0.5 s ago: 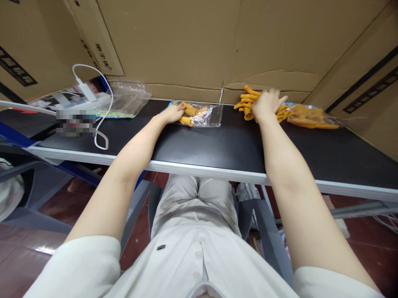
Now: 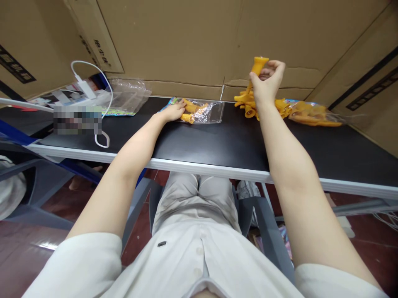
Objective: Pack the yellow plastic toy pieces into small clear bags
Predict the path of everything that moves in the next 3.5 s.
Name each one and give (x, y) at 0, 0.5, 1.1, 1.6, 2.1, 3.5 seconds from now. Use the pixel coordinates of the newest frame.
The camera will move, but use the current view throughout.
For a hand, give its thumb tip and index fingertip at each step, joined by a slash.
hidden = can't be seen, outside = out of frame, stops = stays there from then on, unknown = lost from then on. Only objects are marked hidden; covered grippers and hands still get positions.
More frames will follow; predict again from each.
yellow plastic toy piece: (256, 72) (223, 116) (217, 111) (205, 112) (196, 112) hidden
yellow plastic toy piece: hidden (258, 94) (258, 94) (258, 94) (258, 94) (250, 95)
left hand: (184, 108)/(185, 103) (184, 109)/(186, 103) (180, 100)/(177, 95) (180, 99)/(176, 97) (181, 97)/(179, 96) (183, 99)/(182, 99)
right hand: (251, 78)/(260, 61) (214, 119)/(218, 113) (218, 119)/(222, 114) (203, 119)/(207, 116) (202, 119)/(203, 116) (253, 102)/(251, 92)

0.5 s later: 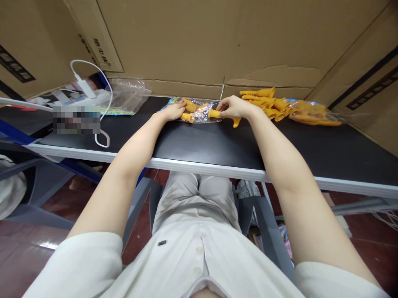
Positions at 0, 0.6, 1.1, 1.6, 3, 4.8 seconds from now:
yellow plastic toy piece: (223, 115) (217, 111) (205, 112) (196, 111) hidden hidden
yellow plastic toy piece: (259, 93) (259, 93) (259, 93) (259, 93) (250, 95) (208, 106)
left hand: (184, 109)/(186, 102) (180, 100)/(176, 95) (180, 98)/(176, 96) (181, 96)/(179, 96) (183, 99)/(182, 98) (187, 89)/(192, 100)
right hand: (214, 119)/(218, 112) (218, 119)/(222, 113) (203, 119)/(207, 116) (202, 118)/(203, 115) (253, 102)/(251, 91) (212, 103)/(213, 100)

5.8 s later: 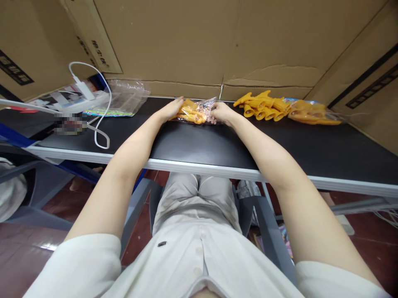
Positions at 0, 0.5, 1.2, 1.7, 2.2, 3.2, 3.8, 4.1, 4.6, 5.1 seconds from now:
clear bag with colorful header: (195, 112) (195, 111) (198, 121) (202, 126) (199, 126) stops
left hand: (183, 100)/(184, 96) (180, 105)/(182, 96) (181, 102)/(184, 105) (187, 108)/(185, 111) (185, 108)/(183, 105) (177, 116)/(183, 113) (181, 114)/(183, 115) (182, 114)/(181, 115) (189, 104)/(191, 107) (192, 101)/(195, 103)
right hand: (207, 115)/(207, 109) (201, 109)/(209, 109) (222, 105)/(226, 98) (215, 109)/(215, 107) (216, 111)/(216, 107) (219, 115)/(217, 114) (214, 110)/(217, 115) (207, 114)/(216, 110) (207, 121)/(217, 119) (203, 113)/(205, 112)

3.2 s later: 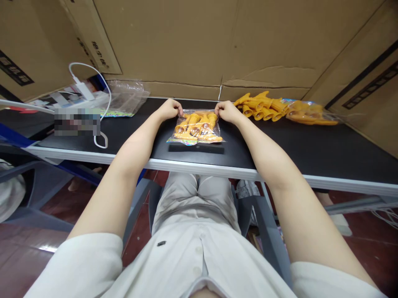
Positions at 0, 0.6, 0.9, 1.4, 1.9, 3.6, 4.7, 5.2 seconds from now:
clear bag with colorful header: (197, 127) (197, 127) (197, 127) (194, 128) (196, 128) hidden (309, 103) (309, 103)
left hand: (176, 116)/(182, 114) (180, 114)/(182, 115) (182, 114)/(180, 115) (188, 105)/(190, 108) (191, 101)/(194, 103) (179, 104)/(182, 98) (162, 108)/(157, 100) (149, 112)/(139, 108)
right hand: (218, 116)/(216, 114) (213, 110)/(216, 115) (206, 114)/(215, 111) (206, 121)/(216, 119) (202, 113)/(204, 113) unknown

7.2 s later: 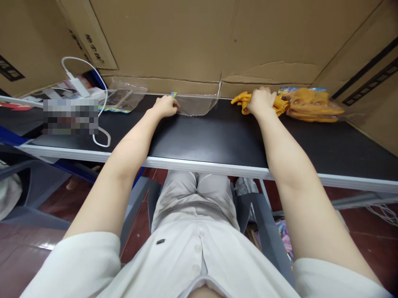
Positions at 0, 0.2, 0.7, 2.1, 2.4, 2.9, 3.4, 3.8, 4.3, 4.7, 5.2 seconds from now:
clear bag with colorful header: (193, 104) (192, 104) (184, 103) (184, 106) (184, 105) (176, 103) (174, 104) (173, 104) (179, 104) (188, 107) (190, 106)
yellow plastic toy piece: hidden hidden (254, 95) (213, 110) (212, 110) (213, 109) (215, 110) (216, 110) (213, 109) (205, 110) (202, 108)
left hand: (175, 110)/(178, 109) (181, 113)/(178, 111) (185, 114)/(171, 110) (180, 115)/(172, 109) (180, 113)/(171, 108) (192, 111)/(203, 108) (195, 112)/(201, 108) (196, 111)/(196, 112) (204, 112)/(206, 113) (191, 103)/(189, 95) (173, 107)/(166, 105)
right hand: (241, 99)/(245, 97) (236, 98)/(243, 98) (242, 97)/(245, 98) (215, 115)/(216, 109) (214, 114)/(214, 111) (219, 113)/(218, 106) (220, 115)/(222, 110) (220, 115)/(223, 111) (214, 113)/(214, 109) (212, 116)/(213, 110) (206, 114)/(210, 108)

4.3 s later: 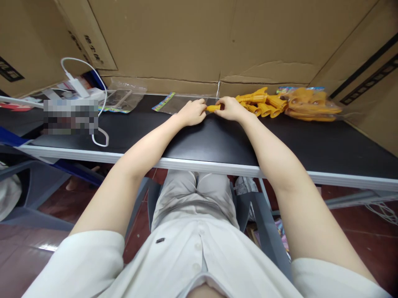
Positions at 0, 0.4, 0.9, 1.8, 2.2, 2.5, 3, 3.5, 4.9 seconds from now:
clear bag with colorful header: (178, 104) (187, 107) (190, 106) (195, 109) stops
yellow plastic toy piece: (212, 108) (204, 110) (201, 108) (194, 109) (183, 109) (182, 110) (183, 110) (184, 111) (181, 109)
left hand: (203, 112)/(205, 113) (190, 103)/(188, 95) (173, 107)/(166, 105) (175, 103)/(176, 107) (167, 95)/(172, 100) (166, 90)/(173, 97) (174, 92)/(179, 100) (175, 92)/(179, 101) (176, 102)/(175, 104)
right hand: (213, 113)/(213, 109) (211, 116)/(212, 110) (205, 114)/(210, 108) (199, 118)/(202, 113) (194, 117)/(194, 111) (192, 120)/(192, 110) (194, 119)/(193, 107) (198, 117)/(197, 107) (246, 92)/(244, 92)

